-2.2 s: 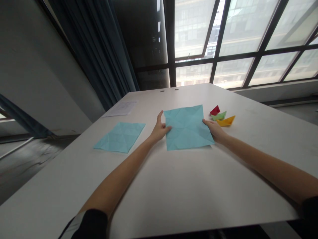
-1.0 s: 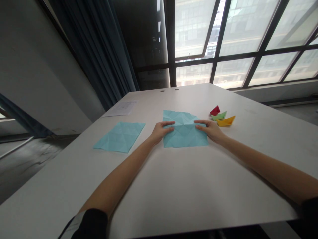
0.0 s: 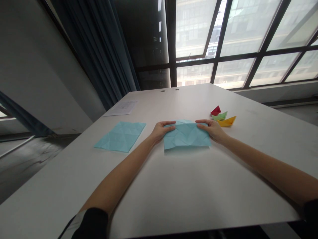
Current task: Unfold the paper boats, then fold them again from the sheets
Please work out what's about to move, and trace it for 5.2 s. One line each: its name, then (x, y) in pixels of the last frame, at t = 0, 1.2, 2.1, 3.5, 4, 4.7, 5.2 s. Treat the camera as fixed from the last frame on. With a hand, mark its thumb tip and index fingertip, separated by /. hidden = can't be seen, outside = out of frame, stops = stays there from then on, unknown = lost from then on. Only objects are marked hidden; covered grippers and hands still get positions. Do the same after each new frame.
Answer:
light blue origami paper: (186, 135) (186, 142) (187, 132) (192, 135) (190, 130) stops
left hand: (177, 127)/(176, 123) (180, 133)/(182, 129) (173, 128)/(173, 127) (188, 135)/(185, 123) (179, 125)/(177, 123) (178, 126)/(171, 121) (175, 129)/(169, 121)
right hand: (197, 125)/(195, 123) (196, 138)/(195, 137) (199, 129)/(200, 131) (200, 129)/(201, 130) (202, 126)/(202, 128) stops

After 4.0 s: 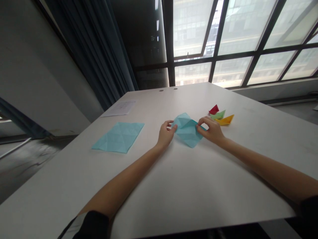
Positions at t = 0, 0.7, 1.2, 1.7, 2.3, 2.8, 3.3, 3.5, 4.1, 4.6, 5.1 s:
light blue origami paper: (188, 129) (187, 128) (187, 129) (189, 134) (192, 141) (190, 136) (184, 127) (184, 126) (187, 134) (185, 130) (182, 133)
left hand: (177, 125)/(174, 123) (176, 126)/(169, 121) (172, 129)/(167, 121) (186, 134)/(184, 125) (189, 139)/(186, 136) (184, 132)/(182, 131) (175, 124)/(173, 122) (175, 126)/(169, 120) (177, 139)/(178, 130) (182, 143)/(183, 137) (186, 141)/(185, 140)
right hand: (199, 126)/(200, 128) (200, 125)/(201, 127) (200, 126)/(200, 127) (197, 129)/(198, 129) (194, 130)/(195, 129) (194, 125)/(195, 125) (189, 131)/(190, 120) (187, 136)/(188, 124) (194, 129)/(193, 123) (195, 130)/(193, 120) (190, 136)/(188, 136)

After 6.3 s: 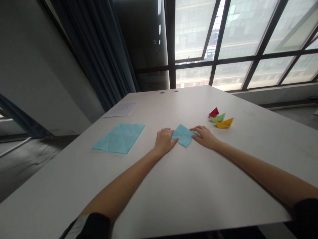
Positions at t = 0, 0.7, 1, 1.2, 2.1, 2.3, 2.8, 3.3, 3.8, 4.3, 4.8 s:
light blue origami paper: (183, 135) (184, 136) (182, 135) (182, 135) (183, 135) (183, 136) (182, 135) (182, 134) (181, 132) (181, 124) (187, 119)
left hand: (177, 139)/(174, 131) (174, 139)/(177, 139) (182, 141)/(180, 140) (182, 142)/(180, 139) (174, 136)/(175, 135) (174, 137)/(177, 138) (176, 141)/(179, 142) (174, 136)/(174, 135) (175, 135)/(173, 130) (178, 132)/(170, 125) (171, 131)/(168, 125)
right hand: (193, 136)/(190, 130) (197, 136)/(192, 137) (187, 141)/(185, 138) (185, 142)/(183, 138) (187, 145)/(185, 137) (186, 145)/(185, 137) (186, 146)/(183, 140) (187, 147)/(183, 146) (187, 144)/(185, 143) (188, 131)/(192, 124) (196, 127)/(197, 118)

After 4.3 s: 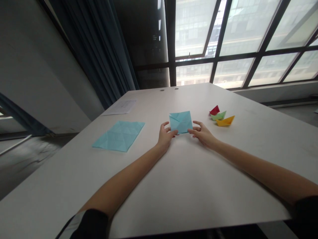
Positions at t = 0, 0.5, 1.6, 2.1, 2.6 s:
light blue origami paper: (181, 122) (187, 117) (184, 134) stops
left hand: (178, 131)/(169, 123) (171, 130)/(168, 123) (176, 136)/(174, 132) (171, 136)/(175, 137) (180, 140)/(184, 140)
right hand: (188, 129)/(192, 122) (197, 125)/(198, 116) (192, 135)/(191, 129) (198, 135)/(191, 135) (187, 140)/(184, 137)

